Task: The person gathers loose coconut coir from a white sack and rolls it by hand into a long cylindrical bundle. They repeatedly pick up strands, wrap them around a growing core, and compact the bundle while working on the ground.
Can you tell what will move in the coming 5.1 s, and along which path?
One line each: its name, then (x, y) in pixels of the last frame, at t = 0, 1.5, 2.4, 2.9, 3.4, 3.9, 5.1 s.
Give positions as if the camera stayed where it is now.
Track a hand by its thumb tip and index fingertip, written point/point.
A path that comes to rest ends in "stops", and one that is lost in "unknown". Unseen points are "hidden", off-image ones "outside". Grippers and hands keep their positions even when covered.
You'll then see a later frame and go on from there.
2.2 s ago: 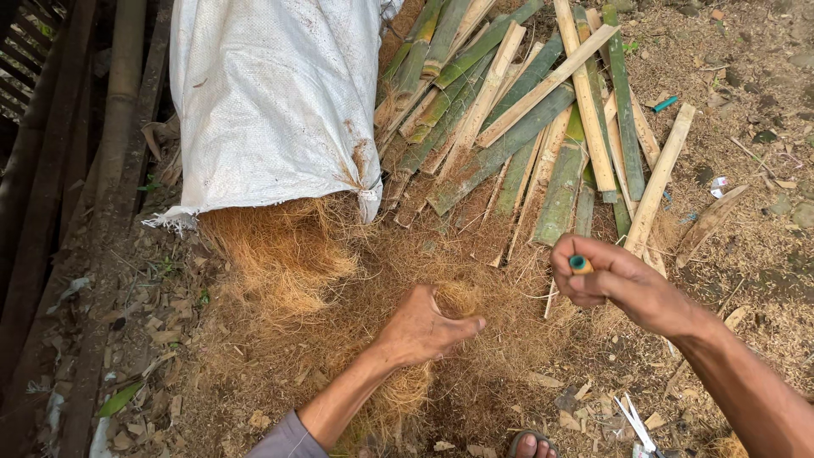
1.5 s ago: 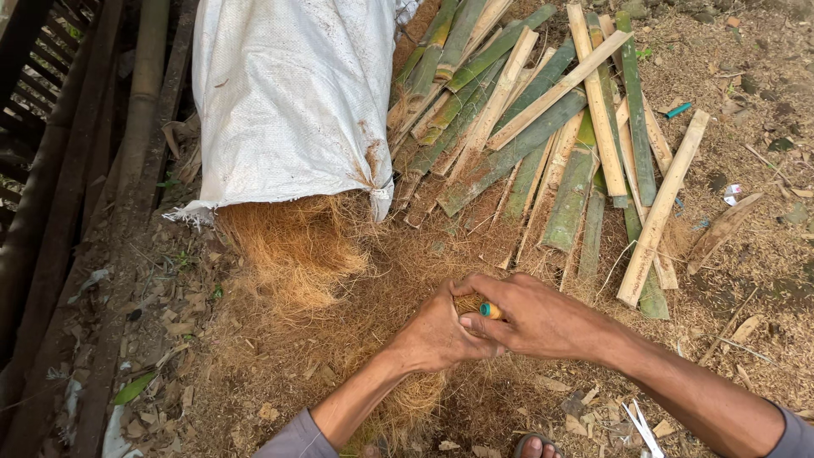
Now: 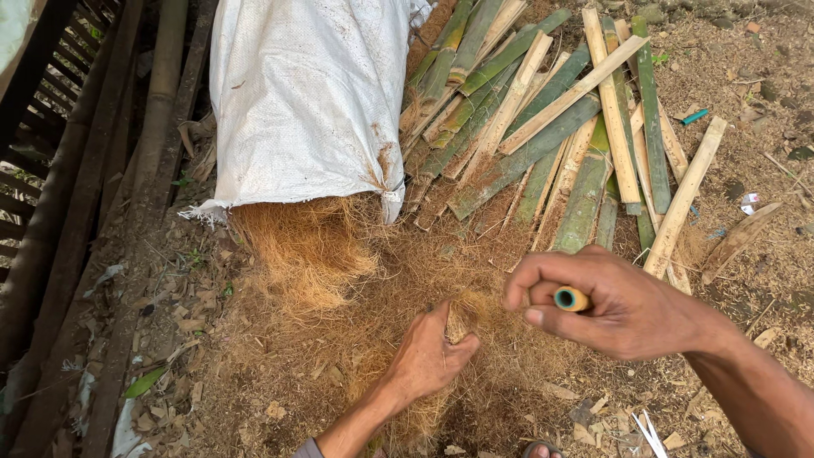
coir-wrapped green bamboo stick: (427, 392) (418, 376) (445, 391) (468, 361) (415, 384) (480, 356) (448, 342)
orange thread spool with teal core: (571, 299) (587, 345) (486, 271) (503, 274) (502, 385) hidden (527, 320)
left hand: (469, 345)/(453, 309) (478, 338)/(446, 273) (501, 338)/(477, 314) (489, 352)/(468, 313) (538, 362)/(534, 372) (493, 359)/(466, 318) (476, 345)/(446, 313)
right hand: (533, 319)/(522, 319) (572, 353)/(568, 357) (470, 289)/(465, 290) (485, 286)/(482, 286) (481, 373)/(490, 371) (488, 303)/(490, 330) (495, 313)/(498, 331)

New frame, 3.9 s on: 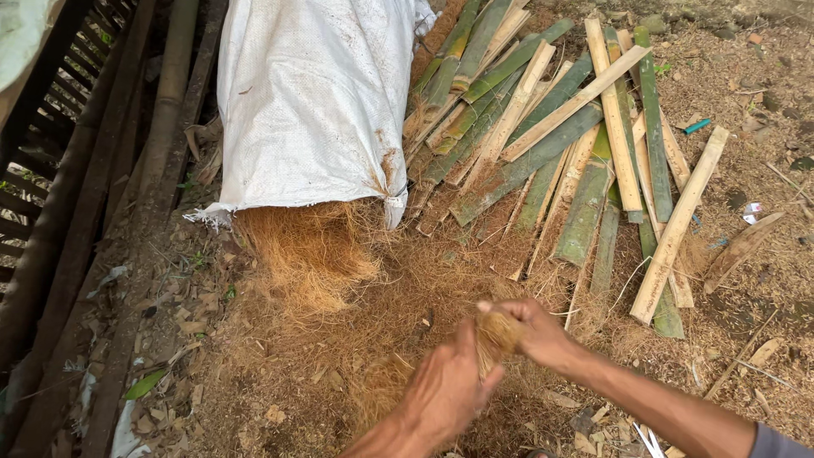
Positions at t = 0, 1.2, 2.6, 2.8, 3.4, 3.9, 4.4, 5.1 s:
coir-wrapped green bamboo stick: (481, 363) (448, 349) (459, 348) (461, 345) (441, 368) (441, 362) (421, 356) (413, 398)
orange thread spool with teal core: hidden (528, 327) (527, 340) (514, 335) (519, 333) (513, 335) (510, 329) (506, 320)
left hand: (493, 366)/(467, 325) (476, 352)/(446, 319) (468, 352)/(458, 302) (491, 376)/(450, 286) (439, 373)/(437, 323) (445, 369)/(427, 330) (438, 349)/(428, 309) (485, 402)/(445, 375)
right hand: (489, 310)/(491, 337) (496, 320)/(499, 338) (490, 345)/(503, 337) (482, 341)/(517, 352) (489, 338)/(525, 350) (483, 330)/(493, 318) (482, 397)/(504, 406) (475, 331)/(507, 334)

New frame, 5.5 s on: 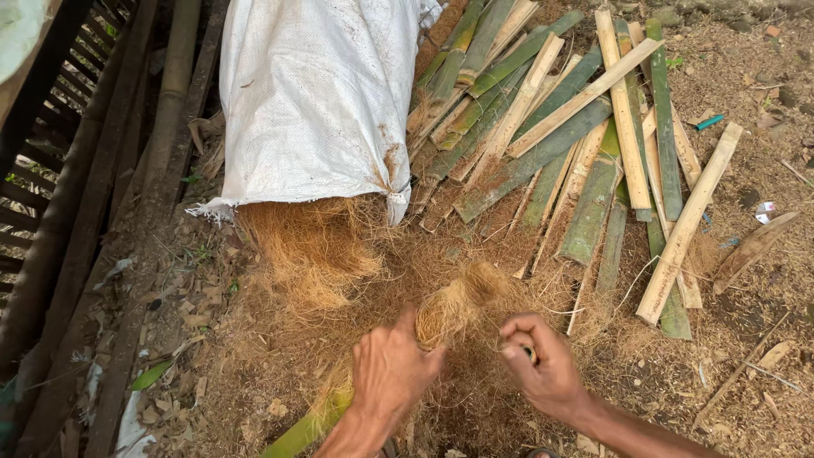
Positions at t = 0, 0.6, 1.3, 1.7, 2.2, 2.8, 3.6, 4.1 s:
coir-wrapped green bamboo stick: (401, 350) (401, 406) (374, 366) (423, 371) (380, 378) (369, 360) (373, 359) (433, 406)
orange thread spool with teal core: (527, 354) (490, 294) (493, 365) (519, 315) (505, 383) (534, 360) (500, 416) (469, 318)
left hand: (435, 344)/(408, 303) (458, 407)/(454, 394) (438, 354)/(420, 369) (484, 378)/(500, 326) (433, 356)/(434, 338) (394, 340)/(406, 306) (393, 336)/(387, 305) (476, 400)/(465, 394)
right hand: (506, 343)/(502, 342) (466, 299)/(492, 312) (467, 365)/(502, 362) (485, 303)/(500, 335) (486, 360)/(517, 362) (500, 338)/(530, 360) (480, 390)/(505, 395) (438, 330)/(470, 340)

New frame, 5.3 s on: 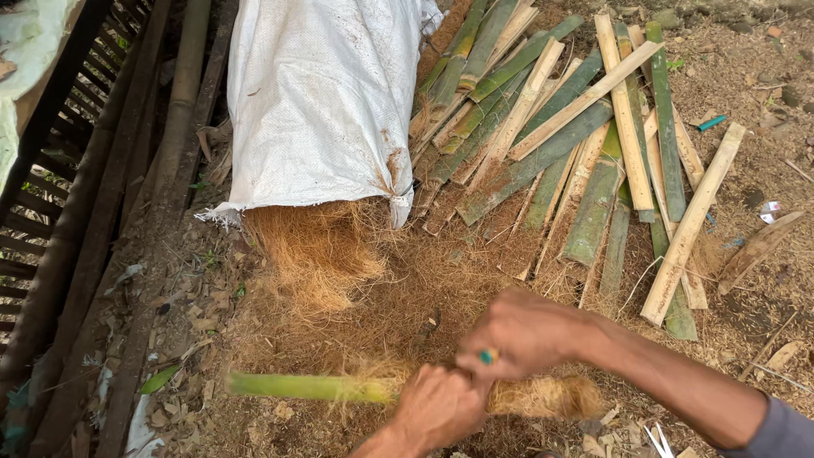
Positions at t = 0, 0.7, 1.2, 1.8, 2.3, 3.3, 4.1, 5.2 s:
coir-wrapped green bamboo stick: (420, 392) (400, 382) (453, 351) (473, 294) (470, 300) (473, 296) (491, 294) (476, 306)
orange thread spool with teal core: (488, 355) (490, 378) (500, 351) (512, 316) (507, 319) (510, 308) (541, 306) (565, 290)
left hand: (468, 380)/(472, 379) (457, 365)/(457, 370) (460, 352)/(450, 308) (472, 304)/(449, 256) (473, 365)/(453, 261) (468, 321)/(473, 254) (474, 324)/(480, 268) (482, 326)/(460, 308)
right hand: (472, 362)/(505, 361) (475, 356)/(505, 361) (508, 309)/(479, 296) (466, 324)/(497, 315) (472, 327)/(498, 333) (469, 312)/(506, 329) (495, 303)/(522, 320) (538, 277)/(537, 286)

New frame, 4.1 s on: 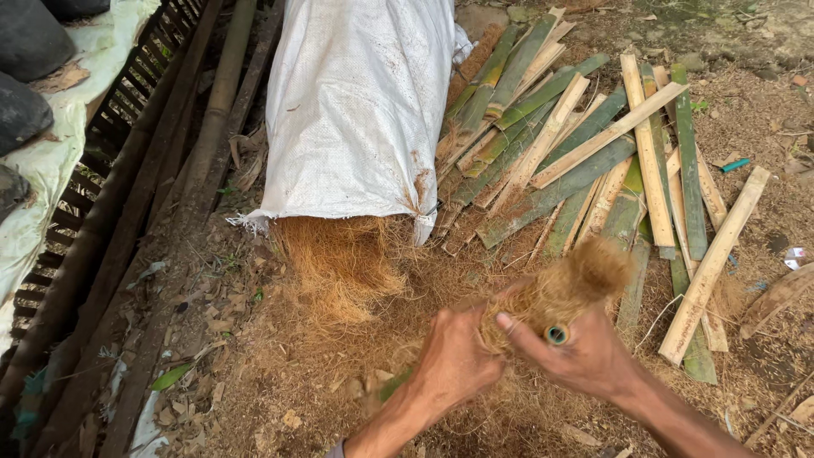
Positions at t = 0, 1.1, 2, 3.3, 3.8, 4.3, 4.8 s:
coir-wrapped green bamboo stick: (506, 318) (491, 330) (446, 368) (479, 400) (411, 399) (425, 354) (494, 429)
orange thread spool with teal core: (557, 335) (582, 320) (533, 361) (524, 324) (486, 427) (521, 398) (496, 349)
left hand: (488, 348)/(496, 291) (496, 350)/(474, 330) (475, 375)/(448, 351) (467, 386)/(468, 383) (469, 401)/(464, 405) (432, 360)/(420, 318) (487, 405)/(479, 419)
right hand: (510, 327)/(536, 347) (555, 305)/(553, 314) (501, 347)/(505, 375) (485, 343)/(497, 338) (461, 413)/(487, 393) (486, 367)/(497, 392) (474, 358)/(507, 365)

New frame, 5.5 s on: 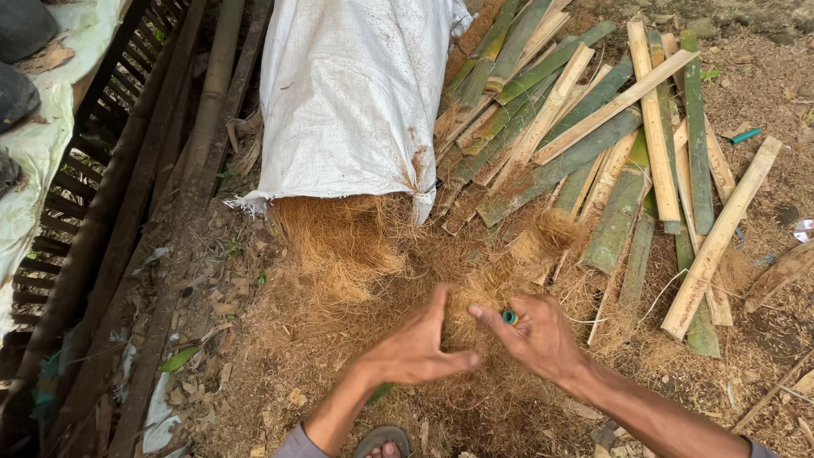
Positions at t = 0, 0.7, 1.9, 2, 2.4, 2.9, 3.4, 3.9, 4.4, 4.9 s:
coir-wrapped green bamboo stick: (468, 316) (466, 315) (484, 340) (493, 344) (501, 349) (497, 356) (496, 354) (487, 364) stops
orange thread spool with teal core: (509, 317) (509, 323) (534, 335) (535, 343) (547, 340) (549, 343) (544, 343) (537, 345) (532, 348) (531, 350)
clump of loose coconut coir: hidden hidden hidden hidden (361, 259) (381, 239) (218, 191) (484, 372) (479, 379) (478, 367)
left hand: (481, 363)/(448, 279) (468, 323)/(466, 270) (484, 368)/(478, 365) (487, 379)/(487, 360) (482, 327)/(463, 290) (373, 236)/(375, 221) (211, 182)/(187, 160) (487, 408)/(497, 397) (472, 388)/(468, 378) (474, 400)/(451, 350)
right hand: (483, 317)/(514, 339) (484, 321)/(515, 342) (516, 350)/(526, 335) (507, 344)/(515, 335) (521, 335)/(547, 360) (517, 334)/(549, 364) (510, 335)/(542, 361) (507, 339)/(539, 362) (504, 343)/(535, 368) (501, 344)/(535, 367)

